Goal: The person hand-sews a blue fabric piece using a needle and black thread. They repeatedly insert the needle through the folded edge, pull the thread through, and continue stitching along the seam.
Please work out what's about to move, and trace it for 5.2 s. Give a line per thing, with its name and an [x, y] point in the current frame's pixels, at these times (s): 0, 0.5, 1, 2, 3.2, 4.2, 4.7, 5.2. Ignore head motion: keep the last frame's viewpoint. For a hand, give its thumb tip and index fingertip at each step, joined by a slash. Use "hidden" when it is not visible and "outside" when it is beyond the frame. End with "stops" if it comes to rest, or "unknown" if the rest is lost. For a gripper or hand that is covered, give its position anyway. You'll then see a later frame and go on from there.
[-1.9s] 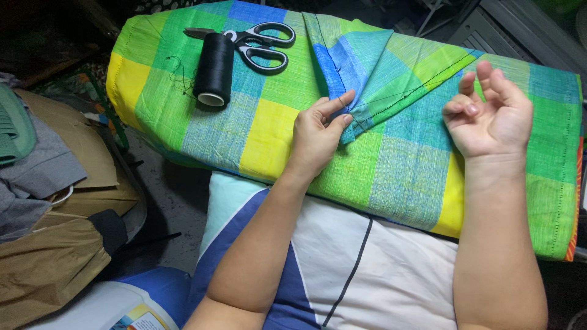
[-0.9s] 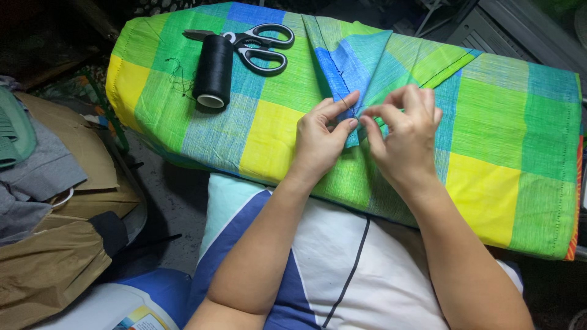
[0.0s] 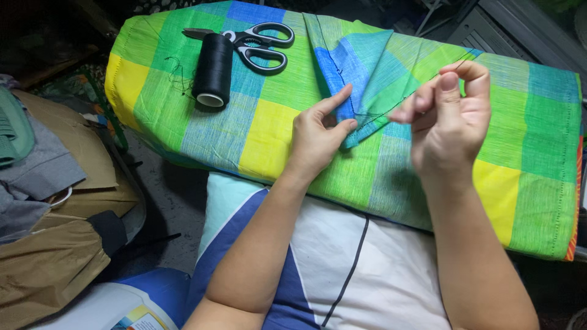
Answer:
sewing needle with black thread: [461, 60] [492, 79] [385, 114] [486, 66] [361, 107] [361, 109] [362, 111] [358, 106]
left hand: [354, 124]/[348, 86] [352, 122]/[344, 85] [352, 123]/[344, 86] [357, 118]/[348, 82] [358, 116]/[350, 76] [362, 123]/[360, 83] [363, 123]/[359, 85] [357, 115]/[357, 94]
right hand: [441, 78]/[440, 74] [483, 82]/[488, 82] [379, 116]/[381, 112] [468, 67]/[469, 68] [384, 119]/[364, 104] [387, 108]/[382, 106] [373, 113]/[376, 107] [369, 118]/[368, 106]

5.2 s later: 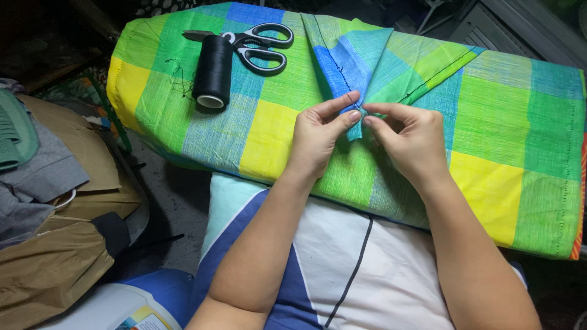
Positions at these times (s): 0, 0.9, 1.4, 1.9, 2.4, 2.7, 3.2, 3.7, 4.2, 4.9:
sewing needle with black thread: [358, 107] [350, 103] [347, 104] [343, 105] [353, 103] [445, 59] [502, 67] [381, 113] [422, 140] [451, 158]
left hand: [357, 116]/[356, 95] [351, 112]/[348, 89] [349, 115]/[347, 93] [346, 113]/[344, 88] [361, 119]/[359, 87] [358, 121]/[352, 88] [355, 120]/[348, 85] [355, 119]/[348, 84] [356, 121]/[348, 86] [360, 123]/[351, 89]
right hand: [368, 119]/[368, 108] [376, 119]/[378, 114] [424, 81]/[414, 80] [456, 83]/[462, 71] [354, 106]/[362, 105] [425, 81]/[426, 75] [487, 81]/[490, 79] [377, 117]/[378, 112] [424, 150]/[426, 151] [464, 159]/[460, 167]

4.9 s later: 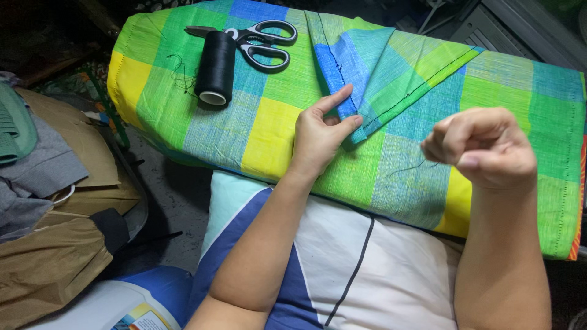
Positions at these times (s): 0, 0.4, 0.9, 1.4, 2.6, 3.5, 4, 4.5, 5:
sewing needle with black thread: [451, 156] [462, 133] [473, 108] hidden [493, 103] [568, 95] [473, 77] [374, 115] [412, 92]
left hand: [360, 121]/[352, 88] [357, 119]/[348, 84] [358, 127]/[352, 90] [357, 118]/[358, 82] [316, 87]/[325, 93] [334, 94]/[340, 99] [294, 80]/[306, 83] [373, 120]/[384, 107] [343, 95]/[346, 102]
right hand: [465, 157]/[461, 165] [451, 103]/[472, 81] [380, 119]/[382, 120] [403, 112]/[404, 115] [406, 101]/[406, 107] [388, 109]/[397, 80] [474, 81]/[475, 88] [378, 120]/[374, 115] [453, 89]/[451, 95]

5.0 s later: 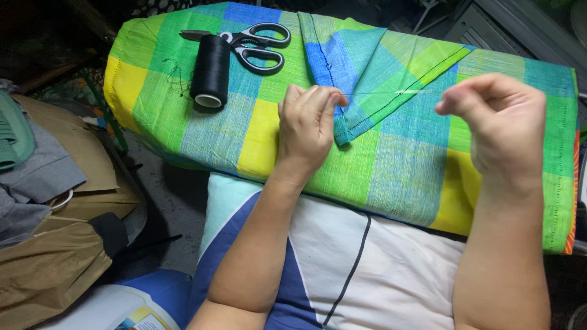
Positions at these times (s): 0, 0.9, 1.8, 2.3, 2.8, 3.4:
sewing needle with black thread: [408, 92] [369, 120] [370, 112] [390, 99] [356, 110] [358, 109]
left hand: [340, 95]/[343, 103] [346, 114]/[346, 96] [353, 119]/[346, 95] [350, 122]/[347, 97] [351, 116]/[344, 91] [352, 118]/[346, 92]
right hand: [449, 89]/[448, 95] [350, 132]/[367, 128] [368, 122]/[369, 105] [391, 104]/[386, 79] [381, 118]/[365, 107] [386, 116]/[371, 105]

